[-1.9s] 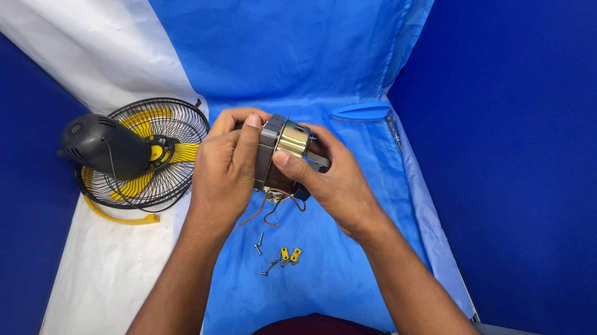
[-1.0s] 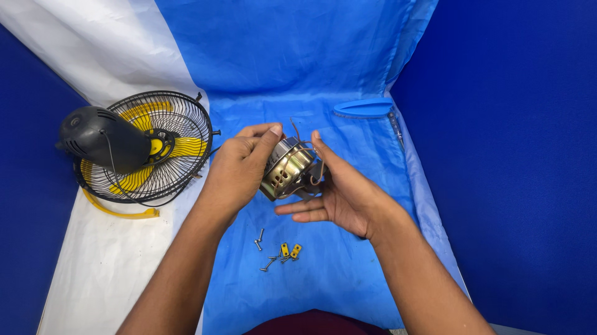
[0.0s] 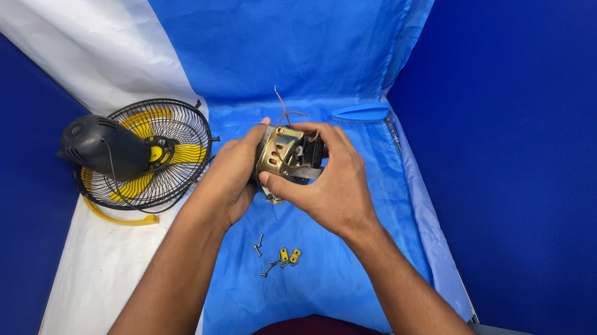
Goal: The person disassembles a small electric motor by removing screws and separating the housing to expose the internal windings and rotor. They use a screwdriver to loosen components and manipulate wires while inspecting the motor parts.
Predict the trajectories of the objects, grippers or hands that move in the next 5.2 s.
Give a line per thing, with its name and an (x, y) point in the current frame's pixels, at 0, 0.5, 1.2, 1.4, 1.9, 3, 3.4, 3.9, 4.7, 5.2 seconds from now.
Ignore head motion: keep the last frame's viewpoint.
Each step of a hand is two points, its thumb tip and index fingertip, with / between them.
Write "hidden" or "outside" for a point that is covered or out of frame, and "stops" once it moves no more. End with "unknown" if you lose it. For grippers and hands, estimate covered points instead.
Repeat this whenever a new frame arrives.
fan motor with brass housing and copper windings: (287, 160) (286, 159) (281, 169) (278, 169) (282, 172) (285, 177) (282, 184) (284, 177) (283, 177) (281, 170)
left hand: (265, 120)/(287, 137) (268, 119)/(283, 141) (261, 136)/(279, 157) (256, 135)/(274, 156) (261, 137)/(278, 156) (269, 143)/(288, 168) (260, 156)/(279, 172) (261, 147)/(281, 166) (255, 147)/(276, 167) (252, 143)/(276, 163)
right hand: (266, 180)/(295, 129) (260, 179)/(295, 130) (264, 170)/(282, 156) (260, 171)/(283, 159) (272, 159)/(277, 156) (273, 159)/(292, 161) (268, 170)/(290, 166) (277, 162)/(288, 162) (268, 164)/(290, 151) (269, 162)/(289, 141)

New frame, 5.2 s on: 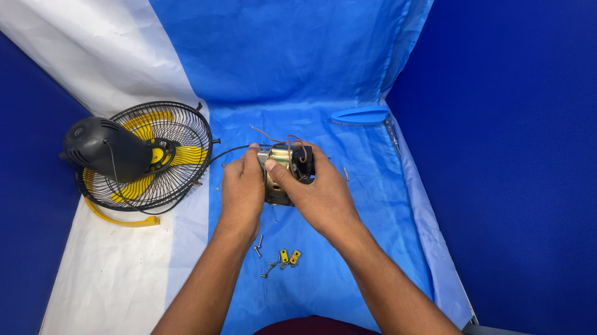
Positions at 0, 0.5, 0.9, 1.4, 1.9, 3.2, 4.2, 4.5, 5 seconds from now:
fan motor with brass housing and copper windings: (283, 172) (295, 174) (290, 176) (289, 180) (286, 179) (305, 170) (295, 162) (297, 147) (291, 165)
left hand: (254, 146)/(277, 165) (276, 138)/(269, 173) (266, 129)/(282, 148) (258, 151)/(267, 161) (254, 150)/(265, 160) (316, 203)/(294, 135) (291, 186)/(286, 122) (320, 186)/(280, 87) (281, 128)/(281, 141)
right hand: (271, 164)/(291, 143) (297, 155)/(295, 151) (284, 164)/(291, 148) (278, 172)/(292, 151) (273, 172)/(288, 151) (335, 147)/(302, 163) (282, 157)/(288, 139) (330, 133)/(297, 138) (320, 137)/(297, 147)

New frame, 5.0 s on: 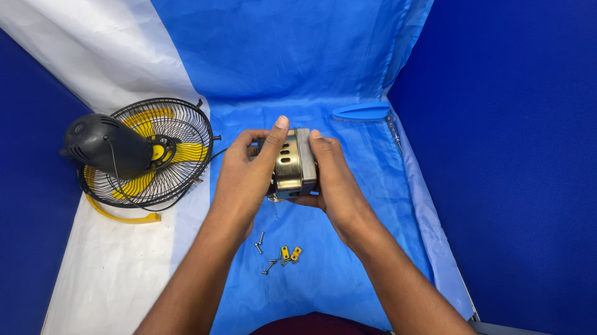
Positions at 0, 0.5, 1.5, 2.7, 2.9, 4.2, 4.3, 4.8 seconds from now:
fan motor with brass housing and copper windings: (291, 163) (281, 167) (323, 139) (294, 159) (291, 157) (278, 146) (272, 140) (296, 137)
left hand: (281, 125)/(282, 139) (237, 120)/(268, 142) (280, 108)/(276, 105) (286, 123)/(299, 126) (282, 122)/(295, 129) (260, 107)/(281, 123) (264, 109)/(266, 109) (319, 172)/(282, 103)
right hand: (320, 134)/(298, 144) (312, 127)/(294, 162) (371, 110)/(307, 133) (324, 124)/(317, 146) (320, 128)/(315, 148) (296, 163)/(316, 112) (320, 133)/(324, 100) (334, 109)/(304, 150)

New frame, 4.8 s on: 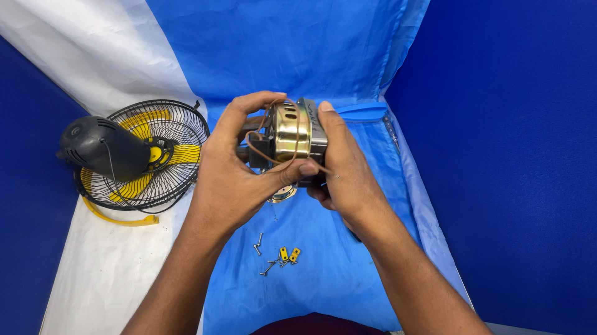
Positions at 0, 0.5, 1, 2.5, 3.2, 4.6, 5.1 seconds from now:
fan motor with brass housing and copper windings: (293, 135) (319, 129) (306, 156) (303, 174) (223, 149) (227, 145) (243, 161)
black-handled screwdriver: (349, 225) (349, 225) hidden hidden (338, 197) (339, 194) (335, 197)
left hand: (316, 170)/(279, 101) (352, 163)/(321, 87) (328, 175)/(313, 130) (320, 196)/(303, 142) (180, 137)/(222, 141) (192, 129)/(222, 140) (212, 145)/(243, 156)
right hand: (331, 107)/(302, 148) (352, 108)/(314, 139) (335, 134)/(309, 171) (330, 148)/(312, 181) (327, 203)/(336, 189) (328, 193)/(332, 177) (354, 189)/(356, 173)

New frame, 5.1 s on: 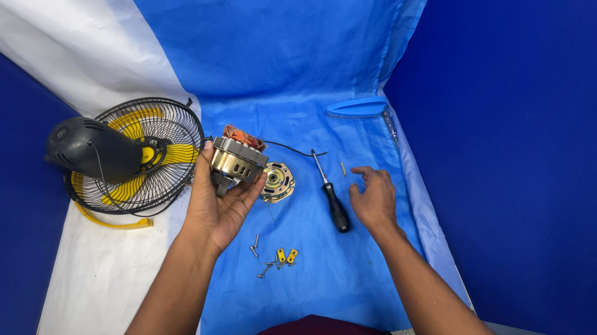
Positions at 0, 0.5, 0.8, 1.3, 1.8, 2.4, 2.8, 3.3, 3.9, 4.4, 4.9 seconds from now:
fan motor with brass housing and copper windings: (238, 160) (255, 159) (260, 159) (256, 152) (242, 145) (229, 139) (222, 136) (215, 135) (201, 135) (206, 135) (201, 132)
clear-handled tester screwdriver: (391, 128) (391, 128) (390, 119) (362, 133) (338, 128) (208, 325) (208, 325) (208, 325) (208, 325) (188, 316) (239, 221)
left hand: (205, 144)/(239, 154) (225, 143)/(259, 157) (232, 140)/(263, 158) (225, 136)/(261, 150) (200, 134)/(249, 144) (184, 131)/(239, 136) (176, 129)/(234, 132) (165, 128)/(227, 129) (148, 127)/(214, 124) stops
right hand: (353, 186)/(355, 169) (384, 148)/(388, 130) (388, 143)/(389, 124) (361, 147)/(370, 139) (369, 136)/(357, 135) (294, 216)/(296, 205) (288, 305)/(280, 273) (255, 295)/(254, 272) (239, 328)/(220, 327) (221, 302)/(212, 294) (270, 187)/(267, 187)

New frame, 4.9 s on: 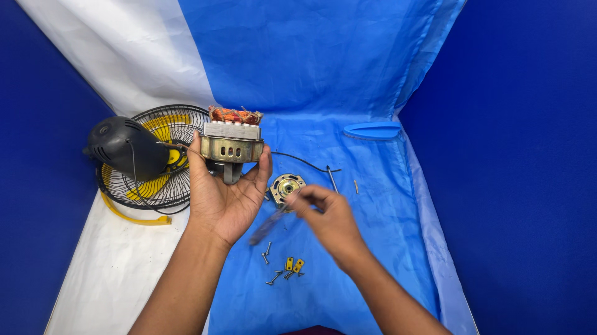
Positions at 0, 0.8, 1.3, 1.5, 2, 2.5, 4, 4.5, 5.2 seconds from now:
fan motor with brass housing and copper windings: (232, 141) (258, 120) (263, 123) (260, 123) (262, 123) (248, 115) (268, 115) (305, 148) (310, 168)
clear-handled tester screwdriver: (271, 223) (317, 153) (305, 141) (304, 153) (301, 157) (325, 151) (311, 152) (337, 175) (339, 189)
left hand: (189, 132)/(244, 134) (208, 105)/(263, 106) (221, 105)/(260, 109) (215, 105)/(252, 108) (229, 114)/(256, 113) (247, 109)/(235, 89) (293, 146)/(252, 84) (311, 170)/(303, 121) (308, 189)/(321, 148)
right hand: (290, 197)/(286, 198) (298, 147)/(295, 127) (305, 140)/(301, 133) (295, 148)/(289, 142) (300, 157)/(285, 149) (303, 152)/(299, 127) (307, 152)/(288, 135) (330, 167)/(318, 157) (331, 190)/(323, 184)

